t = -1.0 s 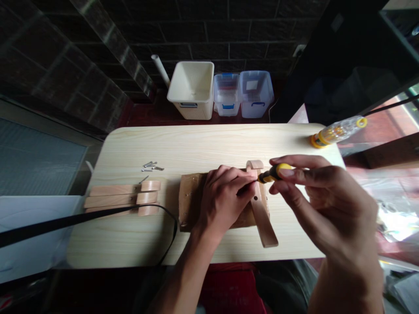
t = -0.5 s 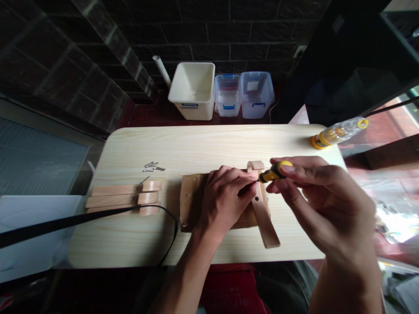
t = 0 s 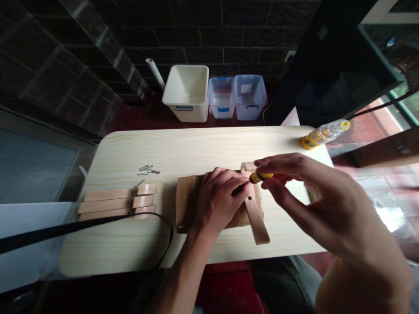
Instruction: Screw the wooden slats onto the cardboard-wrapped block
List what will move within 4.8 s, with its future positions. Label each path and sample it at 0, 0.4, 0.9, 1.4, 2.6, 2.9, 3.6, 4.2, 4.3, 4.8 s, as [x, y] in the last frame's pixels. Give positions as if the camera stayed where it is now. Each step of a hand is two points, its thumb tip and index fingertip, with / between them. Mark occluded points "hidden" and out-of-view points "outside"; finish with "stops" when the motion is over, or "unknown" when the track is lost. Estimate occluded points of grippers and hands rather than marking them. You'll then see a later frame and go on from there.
yellow and black screwdriver: [260, 176] [260, 179] [267, 177] [268, 179] stops
right hand: [271, 190]/[258, 177] [266, 196]/[255, 182] [267, 194]/[270, 176] [272, 198]/[273, 179] [272, 187]/[261, 175] [273, 188]/[263, 177] [281, 182]/[274, 176] [278, 185]/[268, 173] [276, 187]/[264, 176] [271, 194]/[270, 177]

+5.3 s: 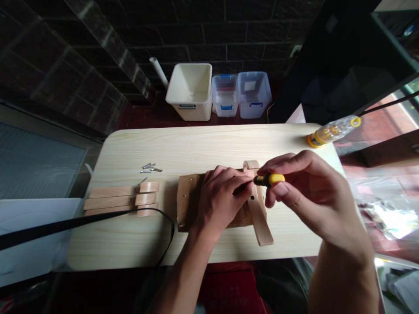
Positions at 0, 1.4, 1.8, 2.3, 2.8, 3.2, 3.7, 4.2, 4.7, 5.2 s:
right hand: [272, 195]/[272, 177] [271, 191]/[272, 175] [275, 184]/[282, 176] [281, 181]/[269, 171] [279, 184]/[275, 175] [270, 191]/[273, 177] [273, 186]/[264, 174] [263, 201]/[261, 181] [266, 196]/[257, 171] [266, 190]/[258, 175]

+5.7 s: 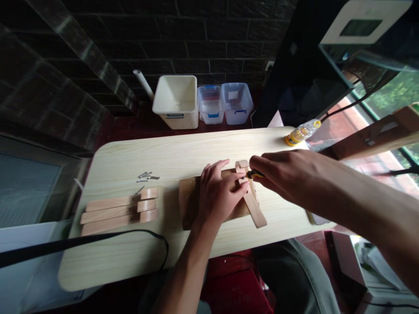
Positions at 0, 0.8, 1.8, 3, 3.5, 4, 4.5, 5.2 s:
yellow and black screwdriver: [254, 174] [259, 206] [253, 210] [256, 208] [257, 207] [256, 208] [257, 208] [260, 207]
left hand: [243, 182]/[242, 178] [245, 206]/[248, 199] stops
right hand: [259, 175]/[258, 178] [261, 207]/[263, 205] [257, 210]/[256, 208] [259, 208]/[256, 201] [260, 209]/[259, 203] [258, 211]/[260, 205] [261, 209]/[261, 208] [262, 212]/[259, 203]

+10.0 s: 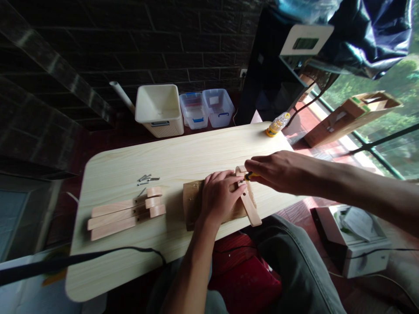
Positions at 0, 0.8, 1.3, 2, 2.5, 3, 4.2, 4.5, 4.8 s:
yellow and black screwdriver: [251, 175] [252, 173] [245, 168] [246, 158] [247, 158] [241, 147] [248, 146] [246, 146] [243, 146]
left hand: [243, 185]/[244, 178] [243, 184]/[244, 178] [240, 181]/[240, 178] [240, 178]/[240, 173] [230, 180]/[226, 169] [229, 169]/[226, 161] [236, 169]/[239, 158] stops
right hand: [253, 176]/[253, 177] [254, 178]/[250, 172] [242, 174]/[238, 169] [247, 150]/[241, 160] [250, 150]/[241, 161] [238, 142]/[232, 149] [250, 148]/[243, 142] [247, 150]/[242, 141] [251, 148]/[246, 142]

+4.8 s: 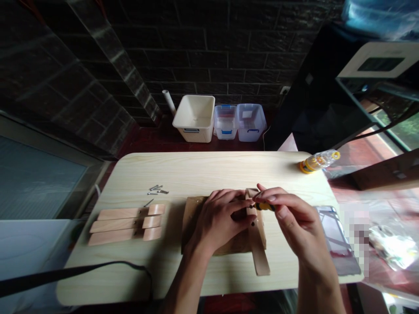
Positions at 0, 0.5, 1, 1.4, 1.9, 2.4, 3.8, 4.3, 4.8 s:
right hand: [275, 210]/[269, 204] [278, 212]/[269, 209] [272, 218]/[270, 212] [270, 216]/[274, 208] [273, 216]/[273, 211] [273, 215]/[276, 211] [271, 212]/[273, 206] [277, 212]/[276, 208] [279, 211]/[279, 209]

